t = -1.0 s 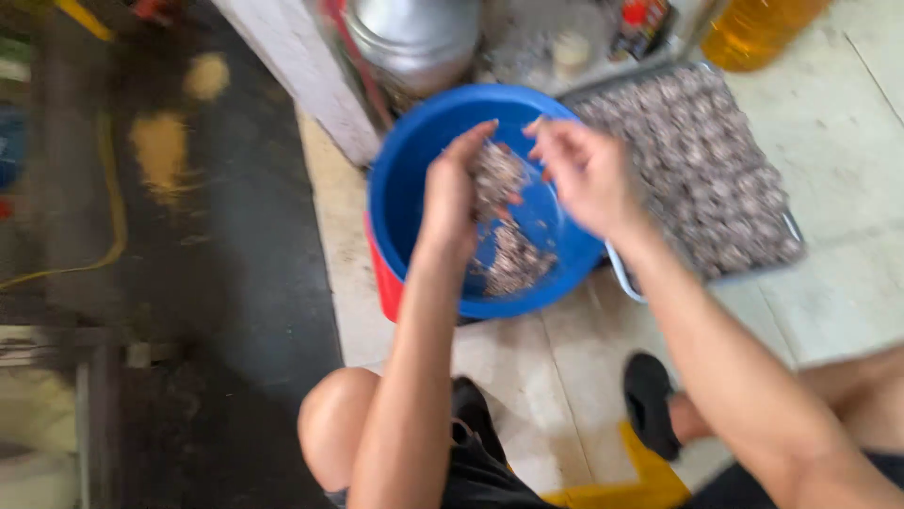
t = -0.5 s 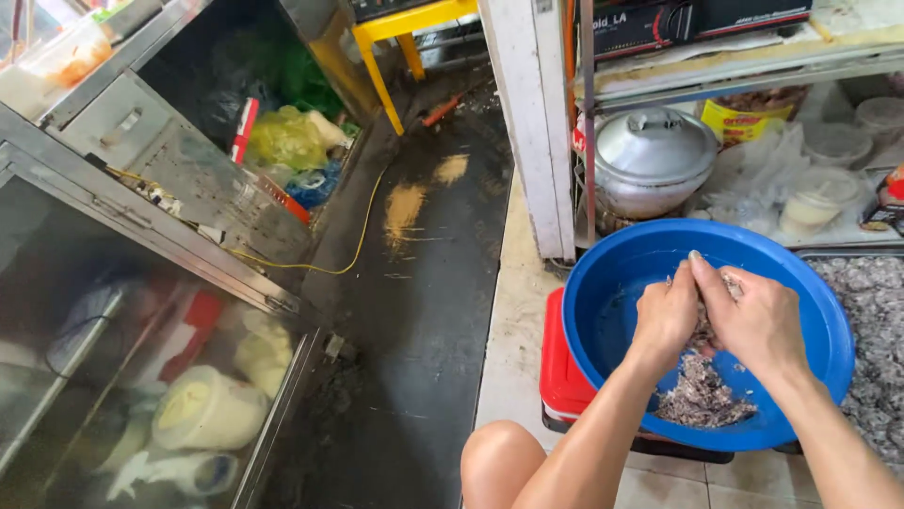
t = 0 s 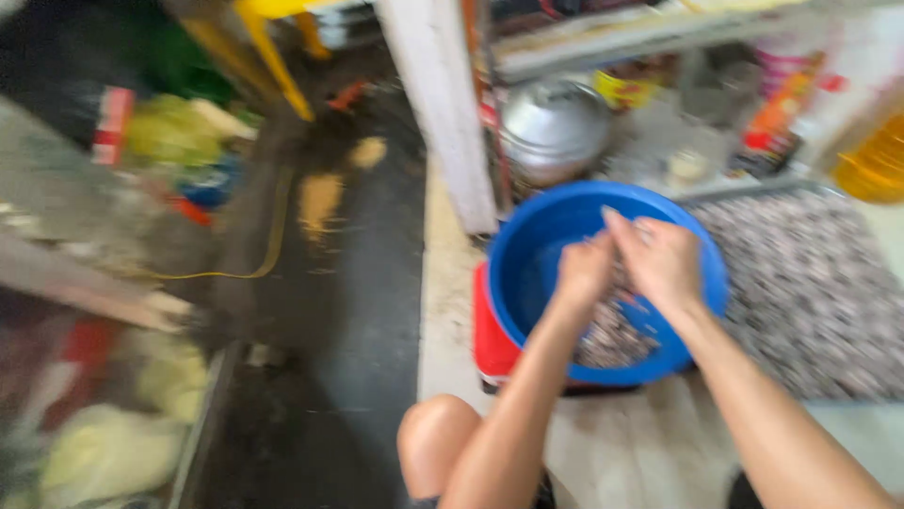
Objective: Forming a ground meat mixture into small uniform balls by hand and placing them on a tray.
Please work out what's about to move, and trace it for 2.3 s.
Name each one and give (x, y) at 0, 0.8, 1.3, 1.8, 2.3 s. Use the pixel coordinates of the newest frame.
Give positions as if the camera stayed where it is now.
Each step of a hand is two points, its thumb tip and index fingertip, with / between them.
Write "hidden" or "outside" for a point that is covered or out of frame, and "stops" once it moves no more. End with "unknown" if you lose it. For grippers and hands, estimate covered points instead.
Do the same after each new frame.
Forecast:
large clump of ground meat mixture: (619, 276) (577, 235) (578, 253) (574, 288) (572, 277)
small meatball: hidden (621, 293) (622, 306) (611, 276) (613, 271)
left hand: (609, 231)/(626, 255) (563, 198)/(594, 206) (562, 204)/(599, 222) (607, 294)/(601, 288) (607, 277)/(597, 281)
right hand: (611, 219)/(639, 255) (630, 251)/(623, 269) (636, 273)/(619, 283) (627, 267)/(614, 248) (631, 268)/(617, 248)

